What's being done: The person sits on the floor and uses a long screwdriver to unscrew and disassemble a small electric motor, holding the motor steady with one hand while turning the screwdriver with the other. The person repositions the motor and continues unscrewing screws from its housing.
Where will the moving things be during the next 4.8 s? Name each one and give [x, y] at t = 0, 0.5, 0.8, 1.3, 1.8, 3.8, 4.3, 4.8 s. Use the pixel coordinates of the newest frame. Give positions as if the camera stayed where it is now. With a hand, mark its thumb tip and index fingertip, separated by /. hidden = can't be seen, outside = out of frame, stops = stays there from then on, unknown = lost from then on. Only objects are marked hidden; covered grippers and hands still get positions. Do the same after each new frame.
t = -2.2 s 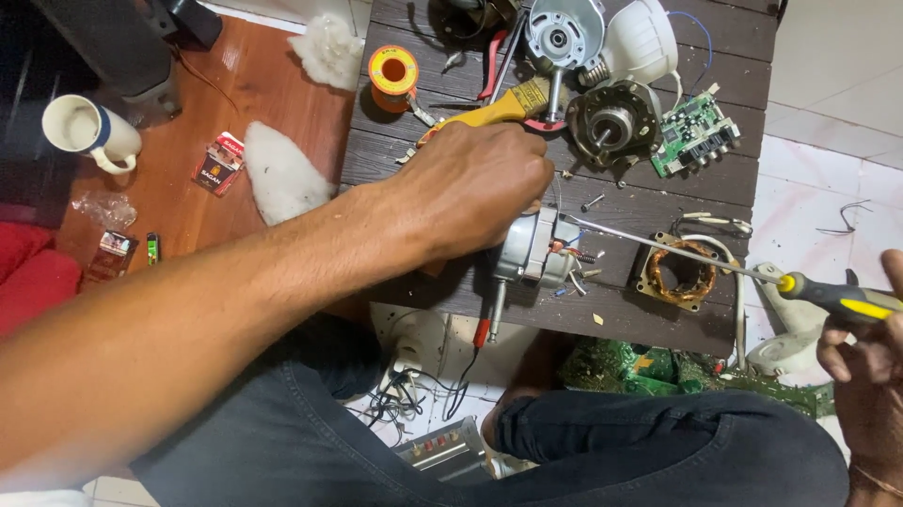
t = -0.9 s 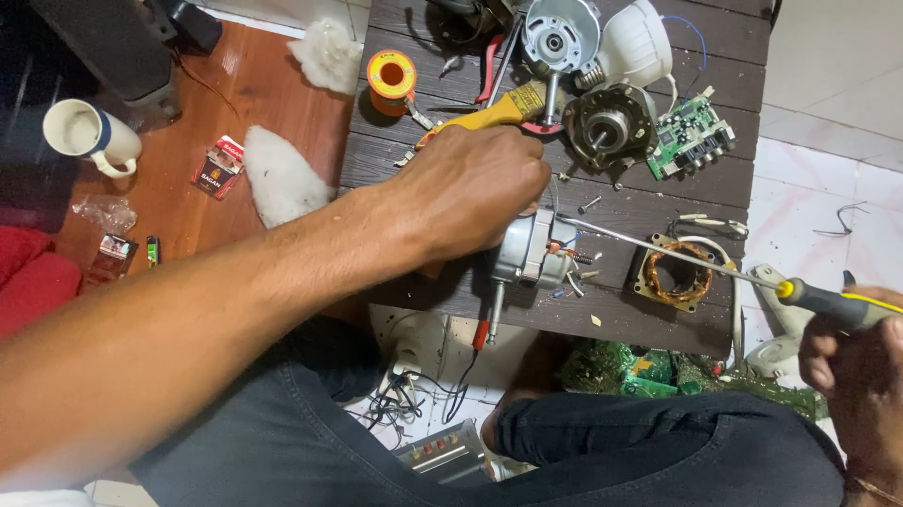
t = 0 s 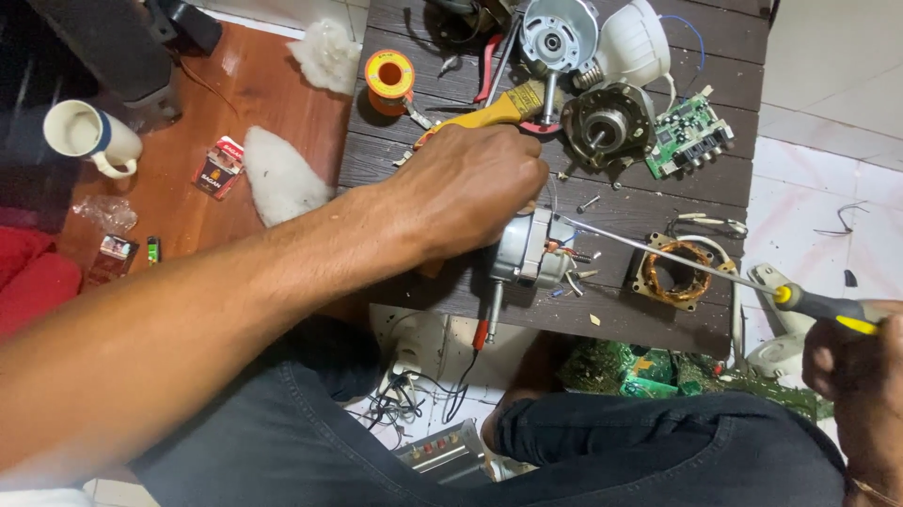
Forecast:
long screwdriver with black and yellow handle: [761, 287] [741, 287] [741, 288] [737, 289] [734, 292] hidden outside outside
left hand: [514, 189]/[498, 200] [509, 189]/[498, 197] [511, 190]/[502, 195] [509, 189]/[498, 196] [510, 186]/[501, 190] [556, 143]/[527, 161] [616, 252]/[504, 237] [594, 224]/[518, 216]
right hand: [897, 309]/[838, 311] [869, 301]/[804, 325] [855, 311]/[812, 339] [865, 307]/[791, 328] [838, 317]/[801, 322] unknown

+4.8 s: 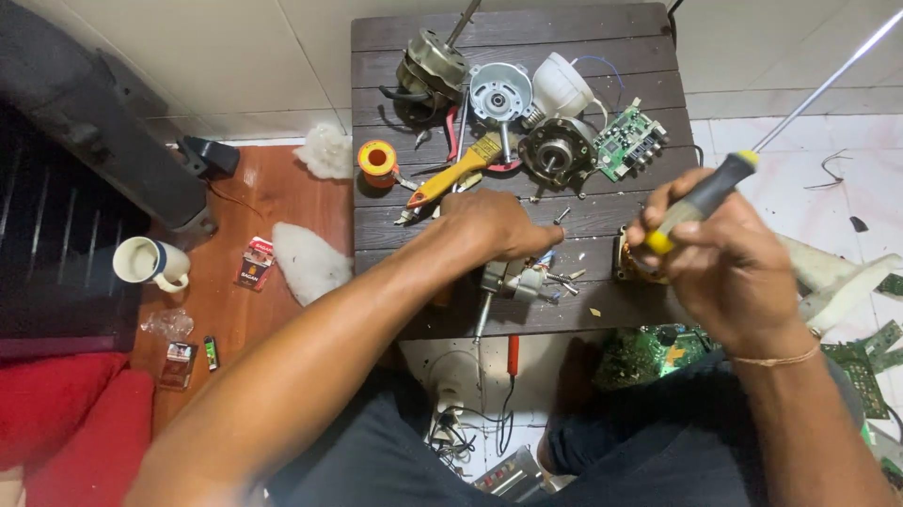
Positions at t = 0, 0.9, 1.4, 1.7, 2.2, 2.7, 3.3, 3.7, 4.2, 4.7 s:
long screwdriver with black and yellow handle: [762, 144] [588, 225] [712, 182] [708, 206] [632, 212] [693, 188] [762, 159] [784, 165] [776, 173] [775, 175]
small silver electric motor: [516, 273] [529, 264] [562, 212] [581, 252] [538, 268] stops
left hand: [561, 230]/[504, 240] [549, 217]/[503, 221] [576, 210]/[548, 163] [571, 290]/[566, 202] [534, 296]/[528, 239] [543, 307]/[515, 233] [544, 223]/[531, 207] [566, 213]/[551, 208] [552, 207]/[543, 203] [523, 181]/[514, 190]
right hand: [680, 233]/[673, 197] [554, 294]/[560, 289] [643, 267]/[659, 251] [646, 267]/[653, 255] [578, 282]/[588, 275] [626, 259]/[636, 246] [686, 226]/[694, 209] [704, 227]/[712, 212] [703, 233]/[708, 219] [697, 237]/[703, 221]

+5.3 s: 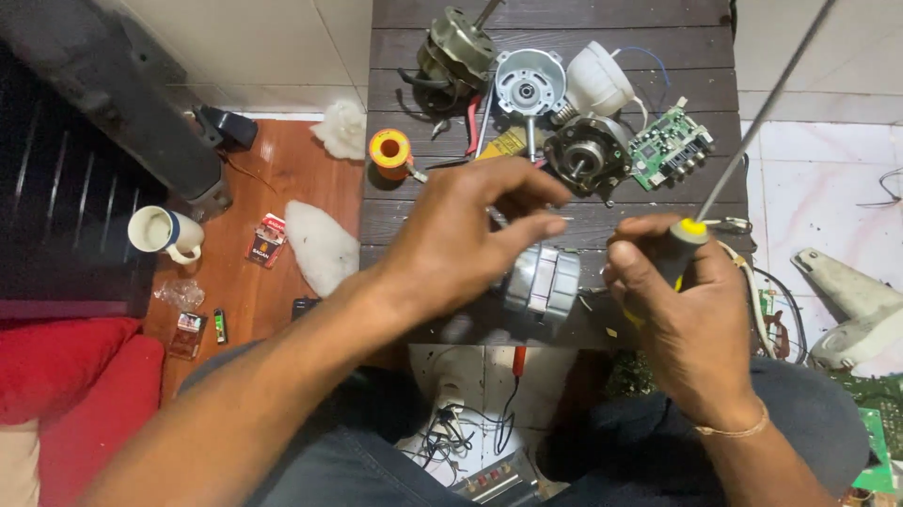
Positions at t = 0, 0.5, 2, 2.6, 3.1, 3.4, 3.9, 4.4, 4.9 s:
long screwdriver with black and yellow handle: [708, 201] [661, 195] [631, 189] [634, 190] [659, 179] [661, 190] [619, 211] [600, 215] [598, 213]
long silver screw: hidden [573, 236] [550, 232] [545, 231] [579, 226] [602, 243] [582, 252] [572, 250] [572, 249]
left hand: [547, 225]/[557, 208] [551, 243]/[551, 230] [525, 237]/[527, 248] [534, 248]/[538, 232] [519, 225]/[529, 247] [520, 238]/[523, 235] [531, 247]/[538, 244] [529, 252]/[535, 243] [529, 250]/[535, 237]
right hand: [620, 259]/[628, 234] [593, 246]/[586, 230] [563, 248]/[565, 230] [566, 246]/[569, 229] [596, 236]/[597, 219] [619, 252]/[620, 237] [600, 265]/[596, 245] [585, 269]/[585, 252] [584, 272]/[589, 254]

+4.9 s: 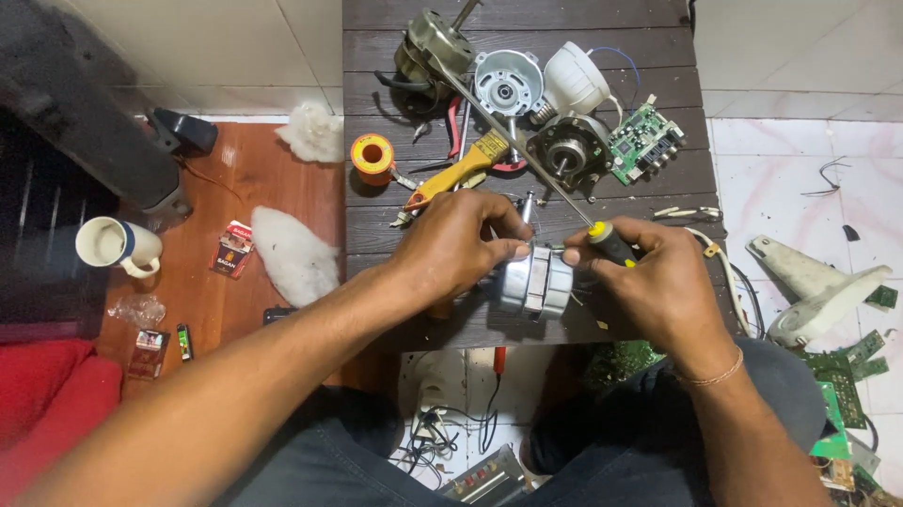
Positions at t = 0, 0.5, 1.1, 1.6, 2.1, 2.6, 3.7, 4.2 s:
long screwdriver with black and yellow handle: [580, 211] [579, 209] [578, 212] [572, 216] [571, 218] [568, 224] [592, 211] [665, 197]
right hand: [570, 270]/[573, 252] [564, 265]/[565, 248] [566, 268]/[566, 247] [574, 270]/[565, 246] [569, 267]/[565, 244] [573, 271]/[568, 248] [586, 261]/[583, 235] [648, 251]/[656, 223]

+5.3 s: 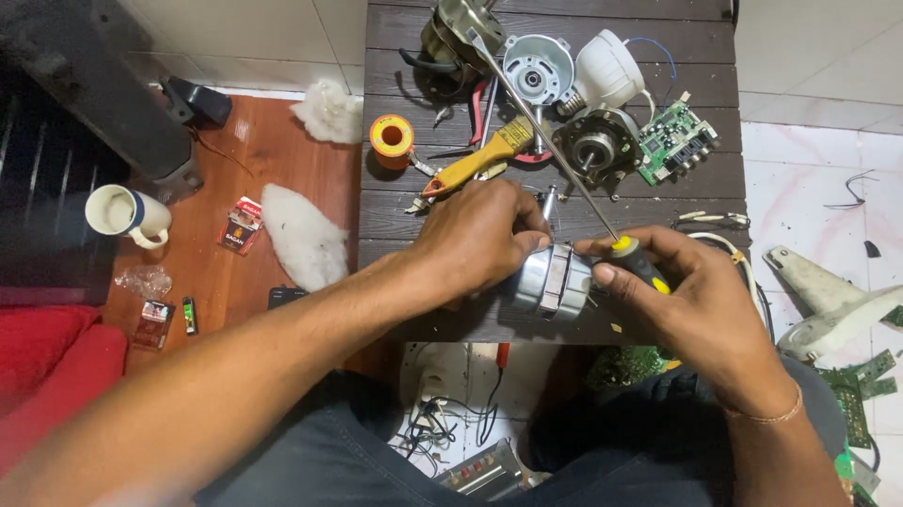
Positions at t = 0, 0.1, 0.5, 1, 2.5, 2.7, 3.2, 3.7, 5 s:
long screwdriver with black and yellow handle: [604, 223] [604, 223] [606, 225] [611, 223] [608, 231] [608, 231] [609, 234] [610, 235] [710, 254]
left hand: [538, 244]/[531, 242] [537, 243]/[530, 244] [533, 238]/[520, 248] [541, 243]/[520, 254] [537, 243]/[530, 245] [536, 245]/[533, 245] [535, 242]/[535, 247] [542, 243]/[535, 255] [561, 265]/[538, 236]
right hand: [598, 281]/[587, 257] [596, 282]/[588, 256] [597, 283]/[591, 255] [600, 282]/[593, 257] [601, 291]/[594, 260] [603, 290]/[595, 261] [603, 294]/[594, 260] [605, 293]/[596, 262] [738, 300]/[752, 253]

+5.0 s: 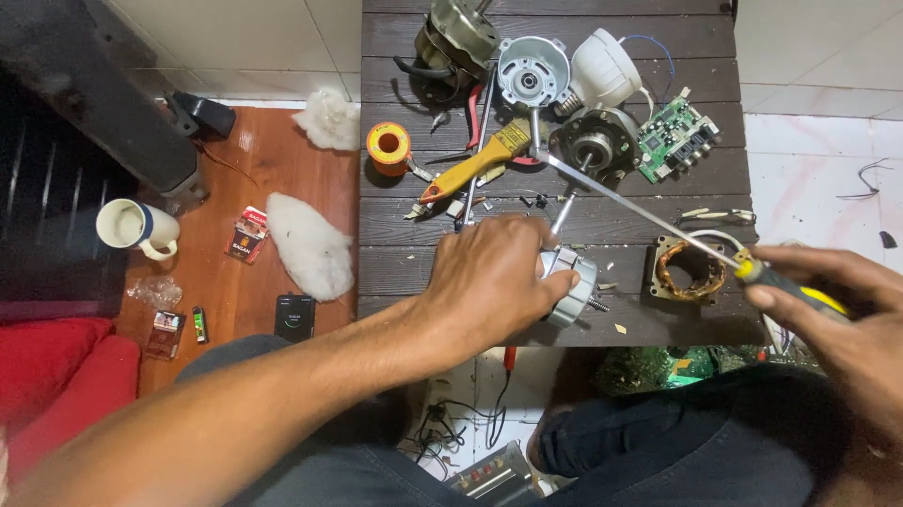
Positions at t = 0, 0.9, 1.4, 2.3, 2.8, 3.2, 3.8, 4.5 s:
long screwdriver with black and yellow handle: [720, 256] [770, 382] [768, 384] [760, 379] [764, 379] [751, 382] stops
right hand: [750, 303]/[764, 254] [813, 432]/[823, 387] [817, 428]/[818, 387] [808, 423]/[814, 386] [806, 431]/[813, 394] [814, 436]/[835, 403] [825, 436]/[829, 400] [865, 420]/[809, 407]

